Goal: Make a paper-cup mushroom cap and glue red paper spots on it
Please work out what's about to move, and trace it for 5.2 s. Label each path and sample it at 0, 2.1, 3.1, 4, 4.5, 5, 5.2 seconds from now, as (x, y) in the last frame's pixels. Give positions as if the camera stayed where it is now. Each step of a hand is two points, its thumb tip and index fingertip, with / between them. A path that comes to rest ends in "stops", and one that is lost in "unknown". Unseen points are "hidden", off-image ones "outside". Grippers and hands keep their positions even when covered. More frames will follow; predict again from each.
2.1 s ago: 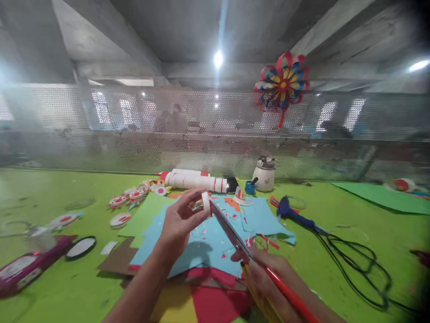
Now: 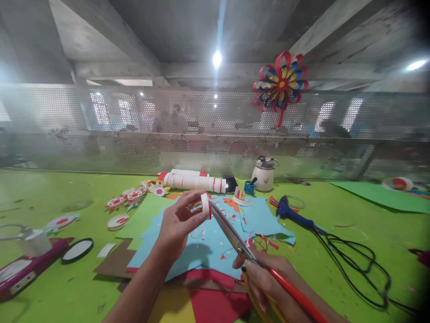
white paper cup base: (206, 205) (205, 205) (203, 206) (193, 215) (194, 219) stops
large scissors with red and yellow handles: hidden (251, 259) (256, 250) (250, 270) stops
left hand: (208, 214)/(207, 194) (208, 214)/(206, 194) (202, 209)/(199, 188) (188, 202)/(198, 211) (191, 204)/(198, 218) stops

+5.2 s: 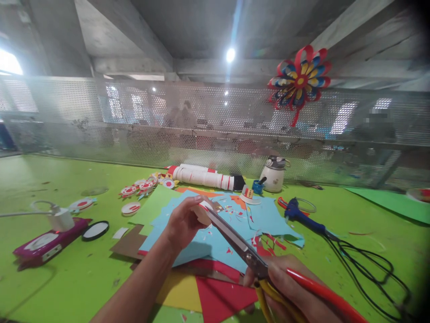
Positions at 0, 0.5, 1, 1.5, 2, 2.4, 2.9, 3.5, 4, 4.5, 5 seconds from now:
white paper cup base: (204, 211) (203, 211) (204, 212) (204, 209) (208, 200) (210, 196) (212, 195) stops
large scissors with red and yellow handles: (259, 266) (256, 263) (258, 263) (256, 259) (262, 255) (257, 255) (260, 253) (260, 248) (259, 248) (262, 246) (262, 245)
left hand: (205, 197)/(209, 211) (204, 196)/(210, 210) (206, 198)/(211, 210) (205, 195)/(207, 203) (204, 197)/(212, 185) (216, 206)/(213, 183) (221, 205)/(213, 182) (221, 208)/(216, 186) stops
right hand: (269, 268)/(248, 280) (267, 269)/(251, 284) (266, 266)/(251, 284) (261, 260)/(249, 282) (268, 251)/(246, 267) (253, 264)/(241, 258) (247, 263)/(247, 251) (251, 258)/(253, 237) (250, 259)/(252, 240) (258, 252)/(255, 235) (269, 257)/(257, 236)

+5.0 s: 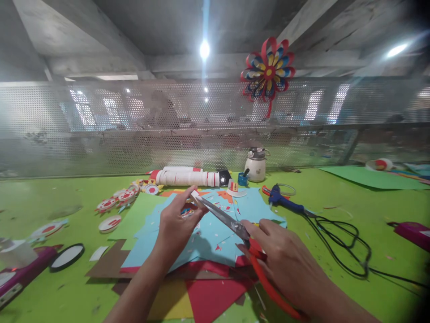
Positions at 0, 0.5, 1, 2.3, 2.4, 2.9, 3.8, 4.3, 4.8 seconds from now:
white paper cup base: (196, 197) (197, 198) (197, 198) (199, 200) (199, 200) (192, 211) (200, 219) stops
large scissors with red and yellow handles: (247, 237) (246, 237) (246, 237) (252, 239) (252, 240) (264, 222) (273, 226) (268, 229) (269, 229)
left hand: (204, 207)/(196, 188) (205, 207)/(196, 188) (205, 207)/(194, 188) (205, 209)/(197, 186) (204, 208)/(198, 189) (183, 193)/(205, 201) (195, 196)/(213, 214) stops
right hand: (253, 247)/(241, 229) (253, 248)/(242, 230) (255, 250)/(242, 231) (254, 251)/(246, 253) (253, 251)/(244, 252) (272, 223)/(252, 206) (285, 226)/(254, 216) (281, 227)/(254, 219) (276, 226)/(258, 220)

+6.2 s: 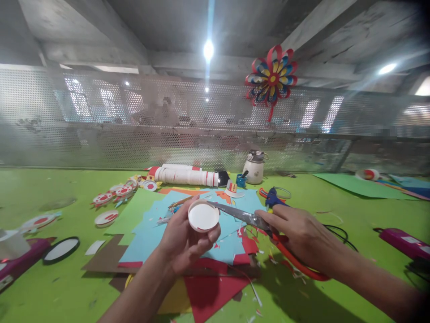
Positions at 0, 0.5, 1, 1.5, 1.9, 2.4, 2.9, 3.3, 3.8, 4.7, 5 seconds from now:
white paper cup base: (204, 216) (199, 208) (201, 194) (202, 197) (204, 200) (209, 202) stops
large scissors with red and yellow handles: (267, 228) (270, 216) (260, 232) (261, 253) (259, 250) (264, 250) (271, 250) stops
left hand: (201, 197)/(215, 216) (194, 193)/(208, 201) (207, 201)/(201, 184) (211, 206)/(202, 184) (211, 208)/(206, 185) (215, 212)/(213, 189) (217, 214)/(214, 193) (216, 213)/(214, 191) (217, 213)/(214, 193) stops
right hand: (273, 223)/(260, 220) (270, 221)/(258, 213) (259, 240)/(250, 239) (260, 263)/(249, 236) (262, 263)/(251, 236) (270, 259)/(254, 237) (276, 253)/(261, 235) (278, 252)/(261, 237) (276, 255)/(260, 238) (286, 257)/(260, 234) (275, 257)/(259, 236)

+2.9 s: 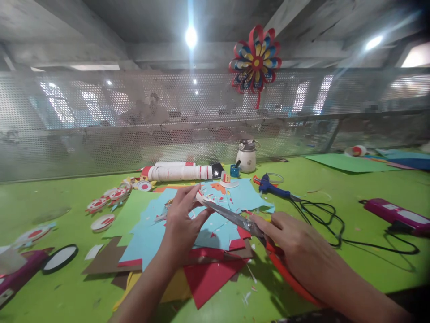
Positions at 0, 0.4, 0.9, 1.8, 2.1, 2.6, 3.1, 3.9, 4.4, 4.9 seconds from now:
white paper cup base: (201, 197) (201, 198) (199, 198) (201, 198) (201, 198) (202, 199) (205, 201) (207, 202) (212, 204) (216, 209)
large scissors with red and yellow handles: (259, 232) (258, 231) (257, 232) (258, 232) (258, 232) (258, 233) (264, 239) (264, 223) (254, 234) (254, 234)
left hand: (208, 206)/(204, 186) (207, 205)/(203, 185) (208, 204)/(204, 186) (210, 206)/(206, 186) (210, 207)/(206, 186) (211, 207)/(206, 187) (212, 208)/(208, 186) (216, 212)/(207, 192) (219, 215)/(214, 195) (222, 219)/(218, 200)
right hand: (265, 234)/(251, 220) (266, 233)/(252, 222) (265, 236)/(250, 223) (275, 237)/(250, 219) (264, 239)/(249, 221) (264, 236)/(248, 221) (268, 244)/(249, 233) (260, 232)/(256, 223) (241, 215)/(235, 213) (219, 210)/(221, 213)

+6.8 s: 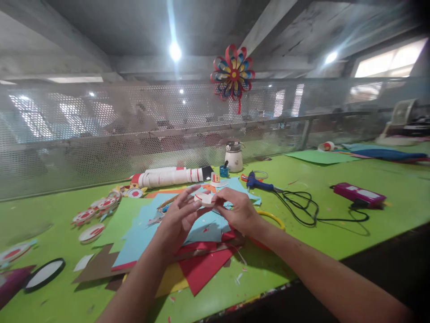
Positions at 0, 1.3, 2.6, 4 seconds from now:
white paper cup base: (206, 199) (197, 196) (204, 205) (163, 188)
left hand: (201, 201)/(202, 187) (193, 197)/(194, 187) (201, 202)/(204, 194) (159, 190)/(169, 170)
right hand: (214, 204)/(212, 203) (215, 203)/(216, 207) (215, 200)/(213, 206) (165, 186)/(160, 186)

